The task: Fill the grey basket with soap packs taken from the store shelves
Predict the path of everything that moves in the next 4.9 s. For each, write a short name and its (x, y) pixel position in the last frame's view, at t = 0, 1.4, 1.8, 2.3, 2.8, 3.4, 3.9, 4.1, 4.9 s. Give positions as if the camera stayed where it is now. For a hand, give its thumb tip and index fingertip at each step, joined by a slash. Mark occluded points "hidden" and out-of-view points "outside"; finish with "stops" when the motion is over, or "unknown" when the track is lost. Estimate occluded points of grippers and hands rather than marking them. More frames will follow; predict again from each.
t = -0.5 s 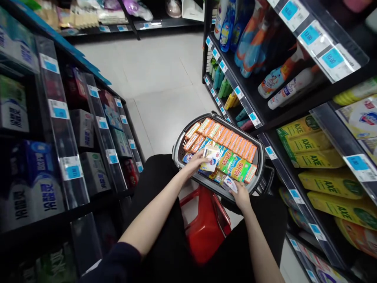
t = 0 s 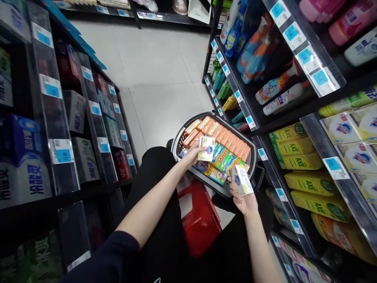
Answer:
white and yellow soap box: (206, 149) (221, 174) (226, 181) (226, 178) (225, 177) (228, 175) stops
white and yellow soap box: (242, 180) (232, 180) (233, 187) (225, 187) (225, 184) (222, 182) (226, 181) stops
left hand: (210, 148)/(209, 143) (214, 174)/(219, 169) (219, 178)/(222, 175) (214, 183)/(214, 179) (218, 179)/(213, 181) (215, 182)/(212, 179) (217, 184)/(213, 180) (217, 186)/(214, 178) (211, 181)/(212, 169)
right hand: (242, 181)/(229, 179) (227, 184)/(230, 173) (223, 187)/(224, 177) (229, 193)/(227, 185) (225, 189)/(225, 181) (222, 188)/(227, 181) (226, 186)/(228, 188) (226, 185)/(229, 186) (240, 179)/(239, 176)

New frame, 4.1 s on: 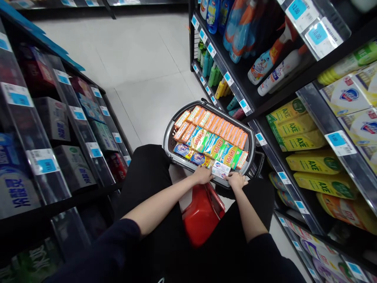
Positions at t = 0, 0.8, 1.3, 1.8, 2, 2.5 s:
left hand: (215, 177)/(212, 170) (208, 173)/(209, 161) (200, 170)/(201, 161) stops
right hand: (224, 175)/(228, 175) (237, 167)/(236, 165) outside outside outside outside

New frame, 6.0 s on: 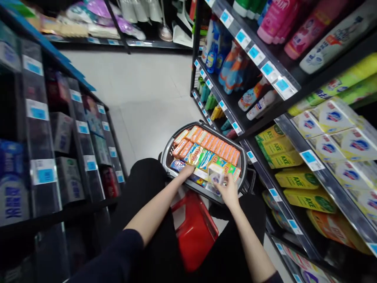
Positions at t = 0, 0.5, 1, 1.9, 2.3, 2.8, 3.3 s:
white and yellow soap box: (216, 176) (203, 174) (203, 174) (205, 171) stops
white and yellow soap box: hidden hidden hidden outside outside outside (261, 178)
right hand: (216, 182)/(223, 178) (204, 185)/(201, 181) (207, 186)/(206, 178) (368, 196)/outside outside outside (256, 181)/(263, 176)

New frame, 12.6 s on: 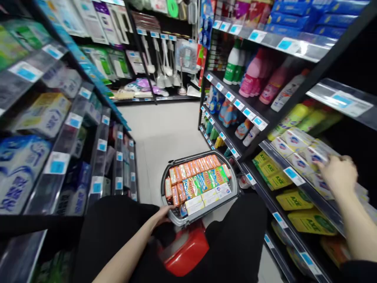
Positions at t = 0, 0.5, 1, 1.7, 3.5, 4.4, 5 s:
white and yellow soap box: (321, 155) (256, 179) (205, 193) (185, 212) (181, 213) (184, 214) (184, 212)
right hand: (315, 155)/(326, 157) (261, 178)/(247, 174) (205, 195)/(204, 194) (186, 215)/(191, 210) (185, 218)/(186, 210) (209, 201)/(210, 197) (210, 203)/(212, 200)

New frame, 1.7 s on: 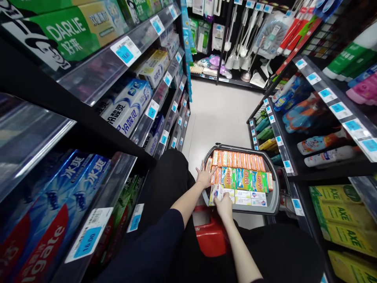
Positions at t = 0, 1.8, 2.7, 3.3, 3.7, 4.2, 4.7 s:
white and yellow soap box: (216, 194) (212, 193) (214, 195) (215, 193) (221, 183) (222, 193) (225, 196)
right hand: (216, 197)/(221, 195) (213, 199)/(216, 193) (244, 200)/(245, 196) (245, 203)/(246, 200) (239, 194)/(237, 192) (223, 198)/(223, 196) (216, 199)/(219, 203)

